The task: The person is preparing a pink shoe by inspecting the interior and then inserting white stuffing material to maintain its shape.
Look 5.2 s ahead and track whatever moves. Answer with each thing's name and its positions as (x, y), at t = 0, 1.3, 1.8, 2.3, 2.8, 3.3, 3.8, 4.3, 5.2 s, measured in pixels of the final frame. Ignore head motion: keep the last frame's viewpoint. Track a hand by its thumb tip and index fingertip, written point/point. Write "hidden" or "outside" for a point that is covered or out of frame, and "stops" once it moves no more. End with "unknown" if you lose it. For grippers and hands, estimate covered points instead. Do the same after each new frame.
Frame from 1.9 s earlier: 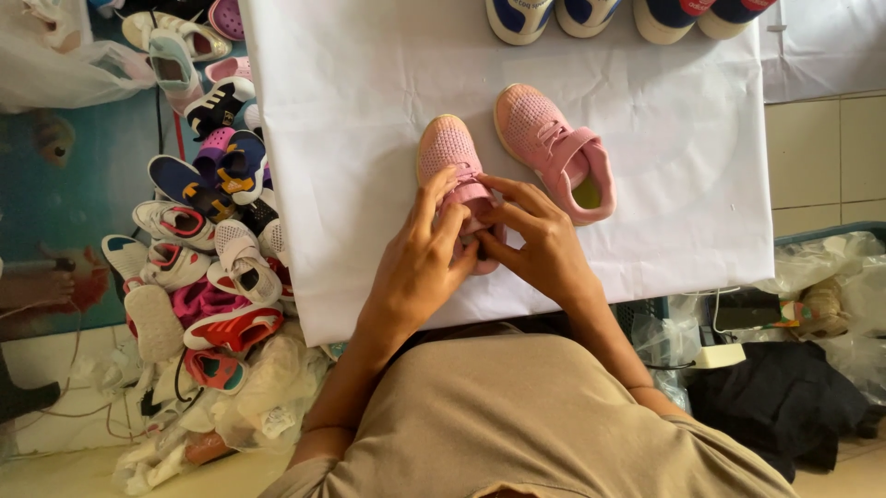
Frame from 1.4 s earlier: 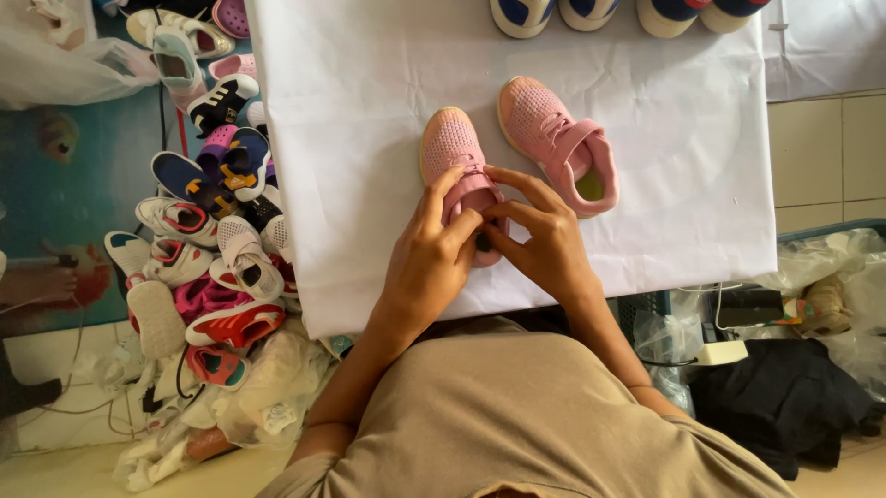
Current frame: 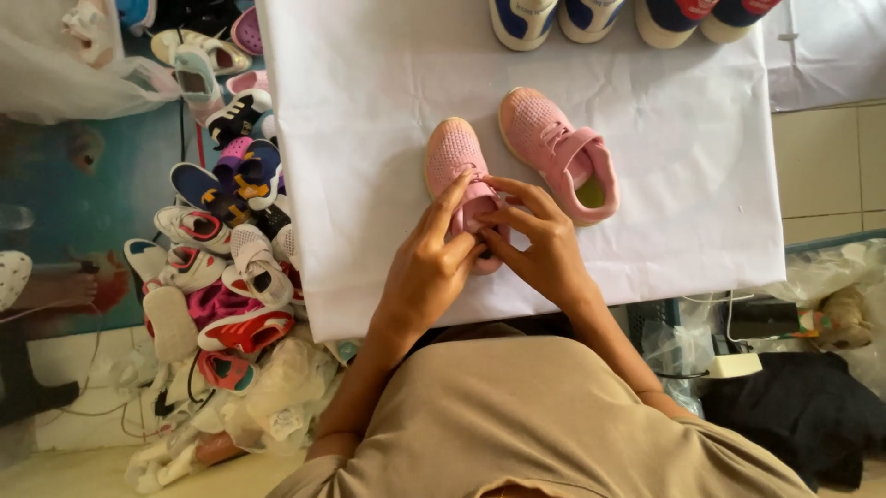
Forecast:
left hand: (488, 237)/(473, 237) (485, 226)/(475, 232) (487, 223)/(482, 229) (501, 245)/(486, 229) (513, 267)/(497, 230) (518, 266)/(496, 229) (515, 260)/(497, 232) (514, 275)/(493, 238) (512, 279)/(495, 242)

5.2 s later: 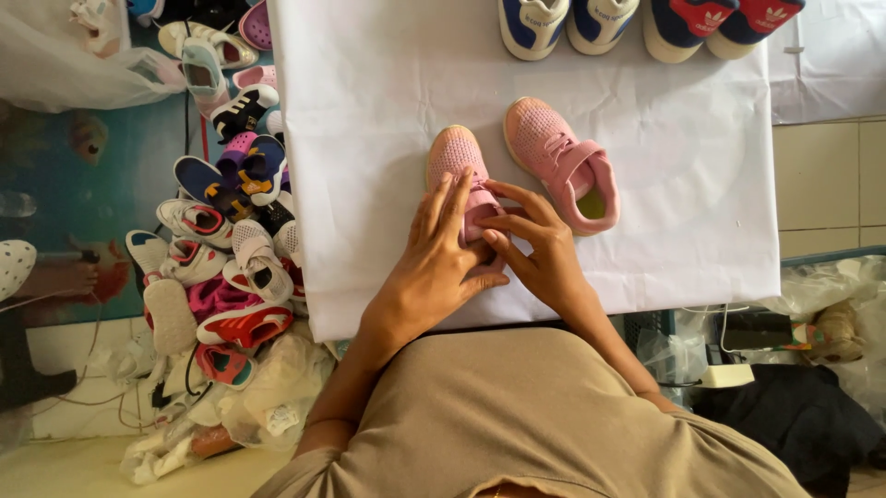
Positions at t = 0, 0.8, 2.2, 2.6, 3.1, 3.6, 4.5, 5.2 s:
left hand: (510, 283)/(494, 246) (504, 274)/(483, 252) (487, 225)/(458, 206) (481, 242)/(461, 206) (473, 241)/(461, 204) (464, 232)/(457, 196) (480, 230)/(458, 196) (480, 228)/(459, 194)
right hand: (485, 231)/(480, 224) (491, 237)/(481, 216) (495, 225)/(507, 209) (493, 237)/(507, 209) (491, 236)/(507, 207) (480, 224)/(499, 202) stops

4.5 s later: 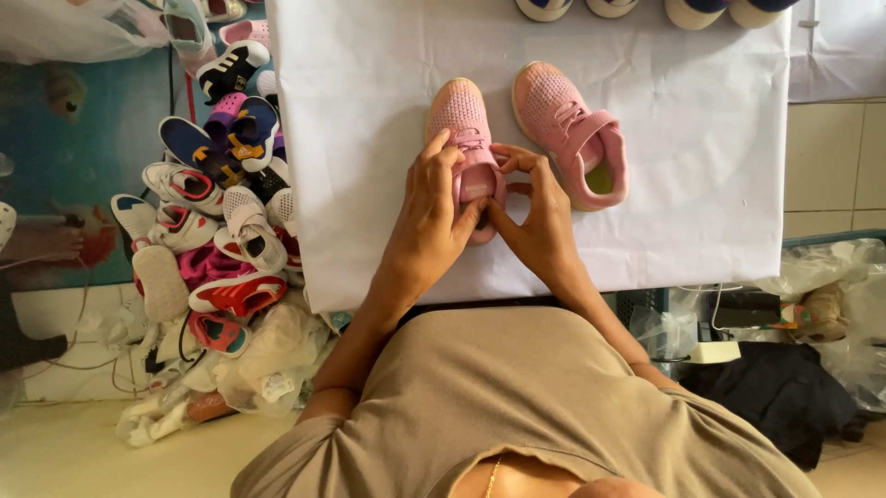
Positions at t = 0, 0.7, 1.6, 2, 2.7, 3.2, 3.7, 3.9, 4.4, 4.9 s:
left hand: (485, 201)/(463, 164) (484, 199)/(465, 162) (483, 198)/(463, 165) (476, 206)/(463, 164) (479, 209)/(458, 160) (478, 207)/(460, 163) (482, 209)/(462, 155) (483, 209)/(465, 151) (472, 204)/(468, 140) (467, 182)/(460, 142)
right hand: (485, 196)/(506, 172) (486, 198)/(506, 173) (483, 199)/(505, 172) (485, 199)/(506, 171) (486, 197)/(506, 172) (485, 195)/(505, 172) (485, 195)/(504, 172) (485, 195)/(505, 172) (479, 196)/(505, 168) (495, 177)/(508, 151)

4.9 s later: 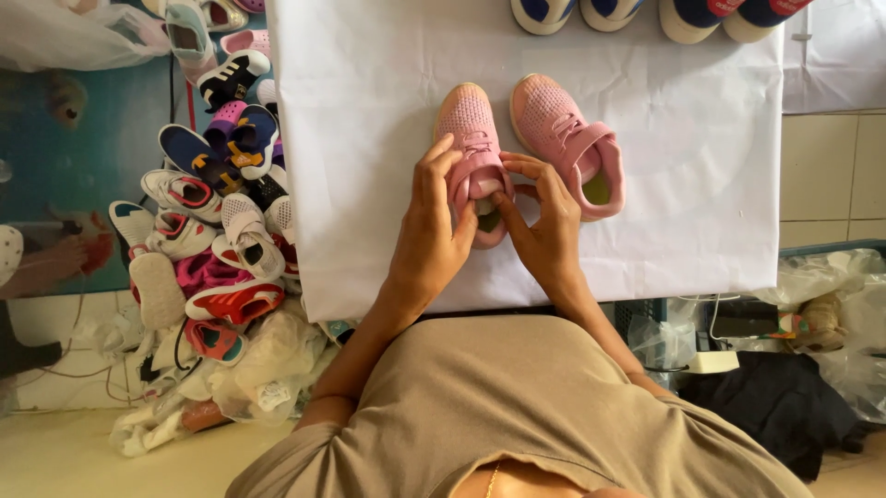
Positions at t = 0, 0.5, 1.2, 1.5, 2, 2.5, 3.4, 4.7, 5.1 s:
left hand: (466, 195)/(460, 156) (486, 217)/(489, 203) (488, 222)/(487, 210) (483, 216)/(492, 181) (480, 228)/(487, 202) (493, 231)/(474, 219) (467, 214)/(465, 175) (469, 207)/(469, 173) (470, 207)/(467, 173)
right hand: (495, 190)/(507, 166) (497, 188)/(505, 166) (490, 198)/(505, 166) (501, 199)/(510, 170) (507, 195)/(511, 178) (508, 190)/(509, 167) (472, 188)/(505, 161) (495, 178)/(504, 152) (485, 184)/(498, 147)

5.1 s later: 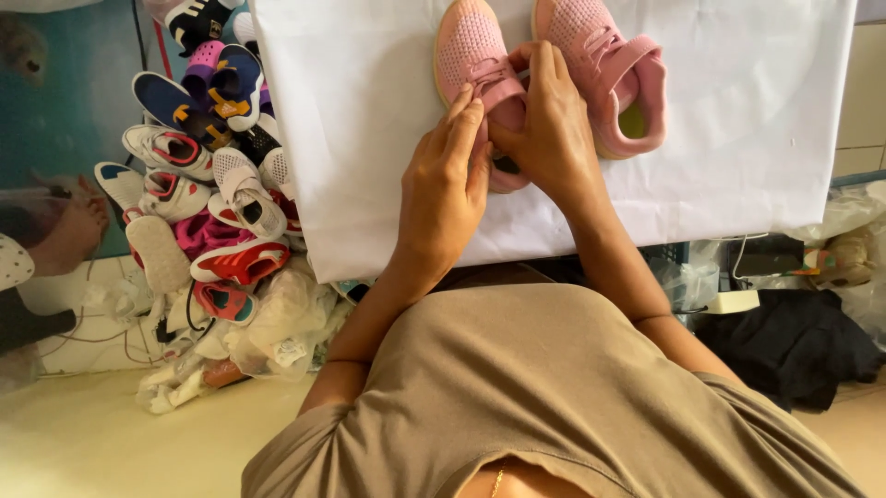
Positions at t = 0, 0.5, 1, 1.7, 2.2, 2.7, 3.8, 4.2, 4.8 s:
left hand: (483, 144)/(479, 103) (485, 141)/(480, 102) (483, 146)/(478, 104) (481, 146)/(478, 111) (479, 151)/(478, 107) (478, 153)/(469, 120) (523, 200)/(497, 168) (524, 182)/(484, 192) (514, 186)/(490, 187)
right hand: (499, 116)/(515, 68) (522, 111)/(514, 65) (523, 130)/(507, 74) (533, 113)/(517, 84) (523, 150)/(508, 82) (517, 157)/(515, 71) (522, 137)/(527, 109) (524, 130)/(528, 105) (498, 174)/(530, 89)

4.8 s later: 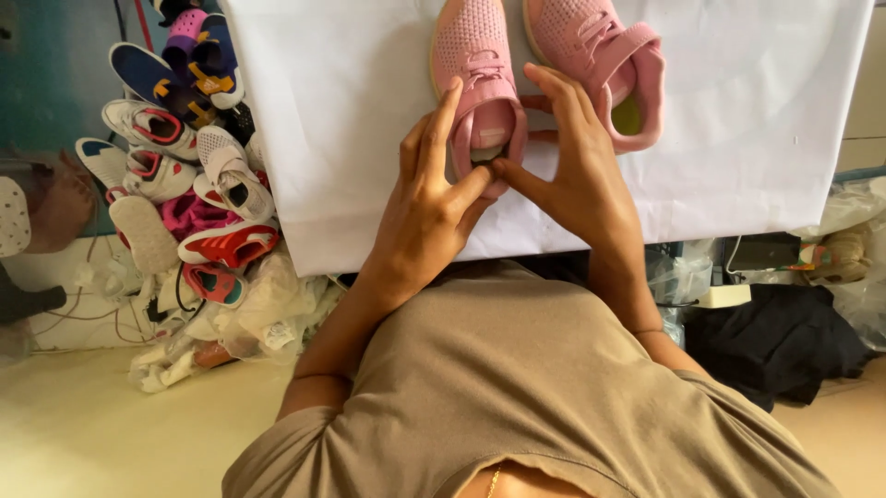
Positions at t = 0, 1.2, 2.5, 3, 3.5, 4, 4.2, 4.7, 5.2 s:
pink knit sneaker with strap: (601, 50) (590, 43) (486, 80) (488, 87) (476, 79) (478, 90) (483, 95) (490, 99) (488, 114)
left hand: (507, 177)/(481, 178) outside (519, 105)/(520, 92) (483, 79)/(493, 100) (516, 90)/(508, 97) (495, 69)/(494, 66) (418, 58)/(405, 43) (491, 155)/(458, 113) (456, 157)/(456, 121)
right hand: (490, 164)/(527, 73) (637, 84)/(640, 52) (516, 128)/(520, 135) (517, 125)/(532, 129) (520, 123)/(517, 105) (526, 131)/(518, 107) (513, 147)/(541, 64) (511, 95)/(486, 86) (538, 54)/(538, 68)

